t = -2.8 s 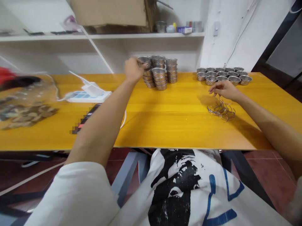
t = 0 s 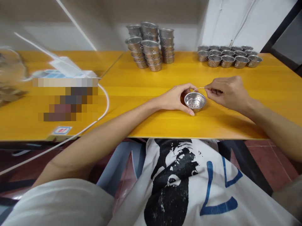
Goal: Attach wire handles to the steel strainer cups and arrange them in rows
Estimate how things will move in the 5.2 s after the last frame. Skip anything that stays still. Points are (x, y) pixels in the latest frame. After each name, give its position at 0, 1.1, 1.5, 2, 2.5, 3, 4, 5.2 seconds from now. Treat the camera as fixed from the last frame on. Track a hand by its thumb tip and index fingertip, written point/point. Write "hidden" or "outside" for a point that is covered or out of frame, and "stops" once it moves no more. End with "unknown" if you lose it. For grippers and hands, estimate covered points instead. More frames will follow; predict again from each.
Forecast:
perforated steel strainer cup: (194, 101) (194, 101) (193, 98) (194, 98) (193, 98) (194, 97) (189, 95) (190, 96)
curved wire handle: (200, 89) (199, 90) (200, 84) (198, 86) (198, 86) (199, 85) (195, 92) (196, 92)
left hand: (196, 117)/(197, 93) (197, 117)/(197, 95) (201, 112)/(189, 92) (202, 112)/(188, 93) (202, 112)/(188, 93) (202, 111)/(194, 91) (199, 111)/(194, 95) (199, 110)/(194, 94)
right hand: (205, 89)/(207, 96) (204, 93)/(203, 98) (207, 88)/(208, 94) (205, 88)/(206, 95) (204, 91)/(204, 96) (204, 90)/(204, 95) (193, 101)/(196, 102) (194, 103)/(198, 102)

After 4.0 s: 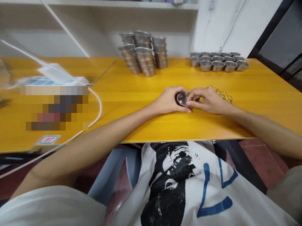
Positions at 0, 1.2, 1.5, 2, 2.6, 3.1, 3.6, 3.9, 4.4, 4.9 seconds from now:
perforated steel strainer cup: (183, 99) (184, 99) (183, 99) (184, 98) (185, 98) (189, 98) (192, 99) (189, 98) stops
left hand: (192, 113)/(188, 98) (193, 112)/(188, 97) (192, 112)/(188, 97) (192, 111)/(188, 96) (192, 111)/(188, 96) (195, 111)/(194, 93) (193, 110)/(195, 98) (193, 110)/(194, 96) stops
right hand: (186, 104)/(190, 104) (188, 105)/(191, 104) (186, 104)/(191, 104) (187, 102)/(191, 103) (188, 99)/(190, 100) (190, 100)/(193, 87) (187, 102)/(192, 91) (189, 96)/(189, 96) (187, 96)/(190, 97) (188, 90)/(192, 98)

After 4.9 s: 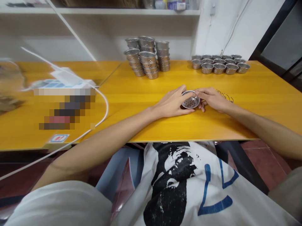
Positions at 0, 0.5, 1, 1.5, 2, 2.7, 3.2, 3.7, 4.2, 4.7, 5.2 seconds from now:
perforated steel strainer cup: (190, 100) (190, 100) (190, 101) (190, 101) (196, 88) (189, 72) (195, 68) stops
left hand: (193, 111)/(195, 97) (193, 111)/(194, 99) (193, 111)/(194, 94) (193, 110)/(193, 95) (191, 102)/(189, 84) (184, 100)/(186, 87) (184, 101)/(185, 90) (158, 69)/(151, 61) (143, 62)/(140, 62) (143, 62)/(141, 64) (149, 67)/(142, 61)
right hand: (189, 92)/(194, 100) (190, 93)/(194, 101) (190, 93)/(195, 100) (190, 93)/(193, 100) (199, 88)/(198, 88) (186, 81)/(183, 79) (189, 78)/(183, 75) (191, 74)/(186, 77) (215, 83)/(211, 86) (209, 90)/(206, 94) (210, 88)/(206, 91)

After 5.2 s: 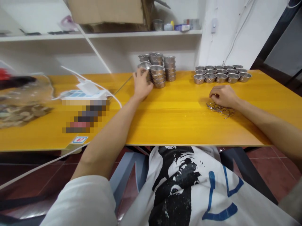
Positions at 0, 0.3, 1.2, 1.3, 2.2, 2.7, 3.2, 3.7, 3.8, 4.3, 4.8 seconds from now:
perforated steel strainer cup: (144, 67) (142, 61) (197, 100) (197, 103) (196, 110) (198, 112) (198, 112) (196, 112) (194, 112) (190, 111) (190, 111)
curved wire handle: hidden hidden (211, 93) (211, 91) (198, 103) (195, 105) (196, 104) (196, 105) (196, 106) (194, 109) (194, 108)
left hand: (157, 78)/(151, 73) (158, 76)/(151, 72) (193, 111)/(192, 109) (193, 111)/(190, 111) (196, 121)/(197, 99) (195, 122)/(196, 101) (196, 121)/(194, 107) (193, 122)/(198, 108) (190, 121)/(196, 107) (187, 122)/(194, 107) (187, 121)/(194, 107)
right hand: (213, 96)/(209, 99) (216, 90)/(213, 93) (213, 92)/(209, 94) (214, 89)/(209, 91) (199, 103)/(196, 106) (196, 105)/(193, 108) (197, 105)/(195, 106) (195, 103)/(197, 110) (197, 106)/(195, 112) (196, 118)/(193, 115) (193, 116)/(196, 115)

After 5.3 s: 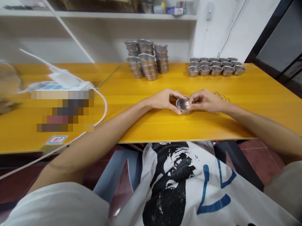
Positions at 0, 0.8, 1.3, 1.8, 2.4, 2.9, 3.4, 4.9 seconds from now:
perforated steel strainer cup: (184, 105) (187, 98) (192, 98) (188, 100) (188, 99) (188, 99) (189, 93) hidden
left hand: (182, 116)/(188, 102) (187, 111)/(189, 91) (192, 109)/(195, 91) (189, 110)/(191, 98) (186, 108)/(185, 100) (188, 108)/(186, 97) (187, 102)/(187, 98) (176, 95)/(180, 88)
right hand: (186, 110)/(191, 110) (188, 94)/(186, 90) (189, 99)/(190, 89) (190, 99)/(184, 95) (189, 98)/(184, 95) (187, 98)/(184, 97) (189, 99)/(185, 85) unknown

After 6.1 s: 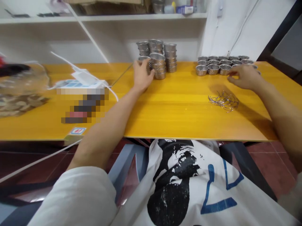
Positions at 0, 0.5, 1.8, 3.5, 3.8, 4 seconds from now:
perforated steel strainer cup: (158, 59) (157, 58) (194, 104) (196, 103) (193, 103) (192, 103)
left hand: (155, 66)/(149, 59) (162, 63)/(158, 63) (192, 115)/(194, 100) (195, 113)/(196, 100) (192, 113)/(194, 101) (191, 113)/(194, 101)
right hand: (229, 77)/(228, 75) (217, 95)/(215, 95) (201, 96)/(199, 100) (196, 93)/(197, 98) (195, 106)/(197, 104) (196, 107)/(199, 103)

